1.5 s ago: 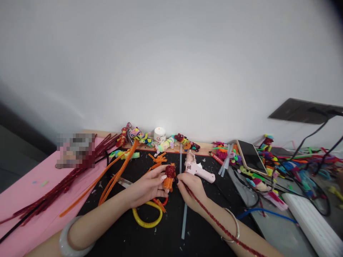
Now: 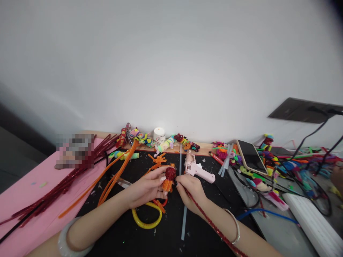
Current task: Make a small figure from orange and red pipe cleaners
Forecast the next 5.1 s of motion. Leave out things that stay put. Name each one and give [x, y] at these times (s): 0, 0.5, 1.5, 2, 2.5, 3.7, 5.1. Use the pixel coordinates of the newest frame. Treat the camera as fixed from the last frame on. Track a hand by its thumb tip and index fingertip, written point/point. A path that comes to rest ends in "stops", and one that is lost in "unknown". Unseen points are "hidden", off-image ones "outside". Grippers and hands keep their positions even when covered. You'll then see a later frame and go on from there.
orange pipe cleaner figure with red head: [169, 180] [169, 180] [170, 178] [170, 179] [168, 180] [162, 172] [162, 171]
long dark red pipe cleaner: [208, 220] [207, 220] [219, 221] [228, 227] [196, 220] [113, 176] [116, 183]
pale pink hot glue gun: [196, 168] [196, 168] [196, 168] [196, 168] [196, 168] [194, 167] [186, 182]
left hand: [167, 179]/[173, 169] [167, 179]/[173, 170] [167, 178]/[172, 166] [171, 184]/[172, 168] [169, 186]/[170, 173] [158, 163]/[156, 152] [161, 167]/[162, 156]
right hand: [179, 183]/[175, 187] [178, 184]/[175, 188] [178, 182]/[177, 188] [177, 184]/[177, 189] [177, 188]/[175, 192] [198, 173]/[198, 162] [179, 186]/[184, 188]

